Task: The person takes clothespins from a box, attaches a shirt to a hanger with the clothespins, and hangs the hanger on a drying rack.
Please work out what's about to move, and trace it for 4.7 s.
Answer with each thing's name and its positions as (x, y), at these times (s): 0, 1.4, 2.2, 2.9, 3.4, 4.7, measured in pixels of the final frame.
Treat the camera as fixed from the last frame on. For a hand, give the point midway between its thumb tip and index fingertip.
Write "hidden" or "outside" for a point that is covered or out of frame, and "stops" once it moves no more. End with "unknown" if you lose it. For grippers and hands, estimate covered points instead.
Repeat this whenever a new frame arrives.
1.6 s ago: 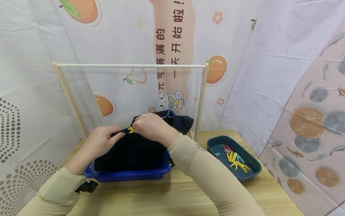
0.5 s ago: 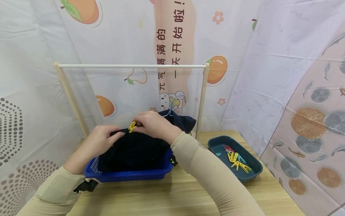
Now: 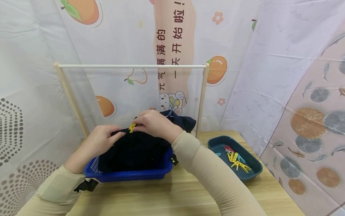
yellow clothespin: (132, 128) (132, 127) (131, 128) (129, 127) (128, 128) (124, 128)
left hand: (120, 137) (122, 135) (121, 135) (118, 135) (118, 134) (115, 132)
right hand: (130, 130) (128, 131) (130, 129) (141, 126) (150, 126) (179, 119)

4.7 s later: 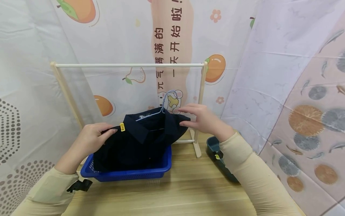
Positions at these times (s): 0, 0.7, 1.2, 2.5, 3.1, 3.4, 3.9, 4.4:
right hand: (178, 118) (195, 115) (203, 114) (218, 124) (221, 130) (223, 133) (225, 138) (227, 143)

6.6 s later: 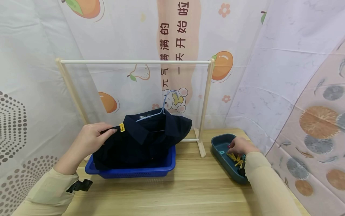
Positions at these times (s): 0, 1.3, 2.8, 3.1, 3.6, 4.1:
yellow clothespin: (231, 156) hidden (233, 154) (233, 152) (233, 150) (232, 146)
right hand: (229, 154) (227, 157) (229, 153) (229, 151) (229, 148) (229, 143)

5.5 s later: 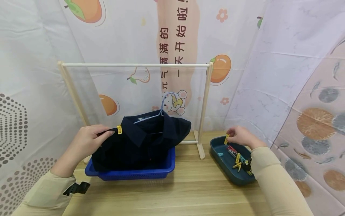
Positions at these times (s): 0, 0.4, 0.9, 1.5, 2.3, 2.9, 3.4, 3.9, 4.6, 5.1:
yellow clothespin: (226, 139) (225, 137) (223, 131) (218, 126) (210, 120) (204, 117) (201, 116) (199, 116) (194, 117) (191, 118)
right hand: (227, 138) (226, 137) (224, 133) (220, 126) (213, 120) (207, 117) (203, 116) (201, 116) (196, 117) (193, 118)

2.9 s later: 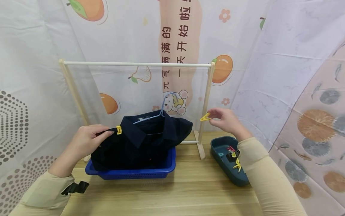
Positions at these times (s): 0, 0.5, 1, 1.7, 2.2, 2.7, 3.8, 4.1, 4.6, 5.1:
yellow clothespin: (205, 117) (202, 116) (200, 116) (195, 116) (192, 118) (188, 119) (183, 119) (182, 121) stops
right hand: (208, 117) (205, 116) (203, 116) (198, 117) (195, 118) (191, 118) (185, 119) (184, 121) stops

